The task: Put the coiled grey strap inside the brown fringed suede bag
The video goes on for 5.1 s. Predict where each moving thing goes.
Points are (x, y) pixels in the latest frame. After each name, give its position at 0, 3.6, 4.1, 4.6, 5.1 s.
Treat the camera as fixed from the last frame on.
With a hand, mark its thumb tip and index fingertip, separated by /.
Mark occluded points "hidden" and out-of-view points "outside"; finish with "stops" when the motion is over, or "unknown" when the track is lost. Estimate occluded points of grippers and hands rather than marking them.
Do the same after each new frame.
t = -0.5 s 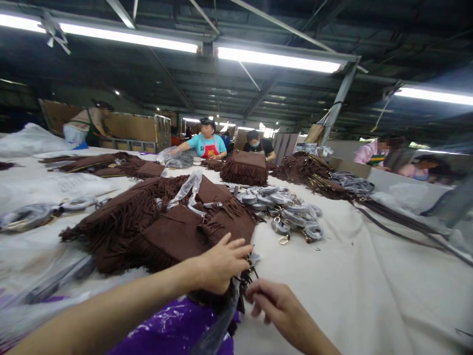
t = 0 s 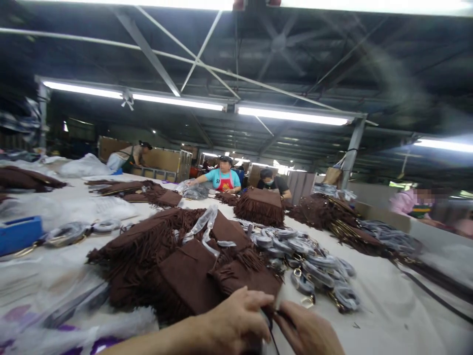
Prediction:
brown fringed suede bag: (248, 281) (290, 329) stops
left hand: (263, 345)/(267, 348) (105, 334)/(119, 325) outside outside (312, 271)/(320, 268)

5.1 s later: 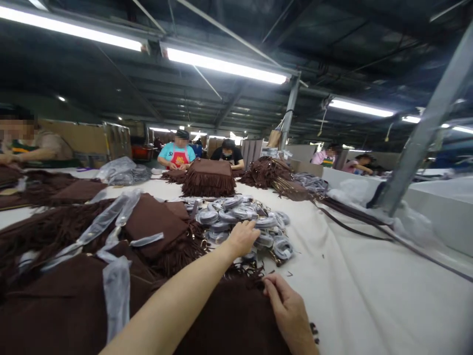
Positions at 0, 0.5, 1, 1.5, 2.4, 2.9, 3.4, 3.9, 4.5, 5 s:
brown fringed suede bag: (235, 316) (235, 316) (235, 316) (228, 341) (226, 333) (224, 333) (230, 352) outside outside outside
coiled grey strap: (250, 235) (231, 236) outside outside outside outside outside outside outside outside
left hand: (251, 245)/(259, 240) (227, 225)/(229, 234) outside outside (171, 328)/(172, 328) (168, 325)/(170, 326) outside (176, 330)/(176, 346) unknown

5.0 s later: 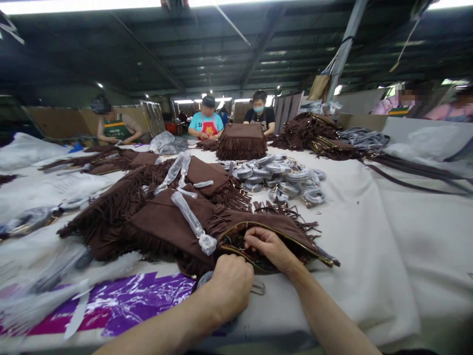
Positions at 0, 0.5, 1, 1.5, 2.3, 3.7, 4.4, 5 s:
brown fringed suede bag: (272, 240) (278, 235) (270, 229) stops
coiled grey strap: (214, 294) (228, 251) (233, 267) (235, 267) (235, 273) stops
left hand: (244, 282)/(245, 281) (227, 217)/(229, 226) (234, 231)/(243, 226) (234, 241)/(241, 224) (220, 221)/(223, 229) (249, 228)/(251, 235) (250, 240)/(252, 227) (249, 237)/(250, 230)
right hand: (245, 236)/(246, 242) (243, 239)/(246, 246) (245, 243)/(252, 251) (243, 245)/(251, 251) (246, 231)/(247, 238) (258, 227)/(256, 231) (250, 233)/(248, 238) (250, 234)/(248, 242)

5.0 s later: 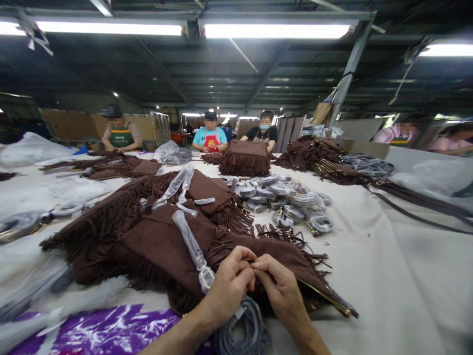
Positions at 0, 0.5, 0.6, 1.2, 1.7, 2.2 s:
brown fringed suede bag: (275, 260) (275, 260) (275, 260) (275, 260) (276, 279) (266, 277)
coiled grey strap: (241, 327) (241, 327) (241, 327) (241, 327) (237, 351) hidden
left hand: (254, 271)/(255, 262) (250, 274)/(252, 263) (249, 275)/(252, 264) (245, 277)/(256, 264) (235, 282)/(245, 264) (234, 285)/(244, 285)
right hand: (255, 268)/(252, 279) (256, 269)/(253, 278) (256, 270)/(253, 280) (254, 271)/(251, 284) outside/(237, 340) (295, 301)/(284, 303)

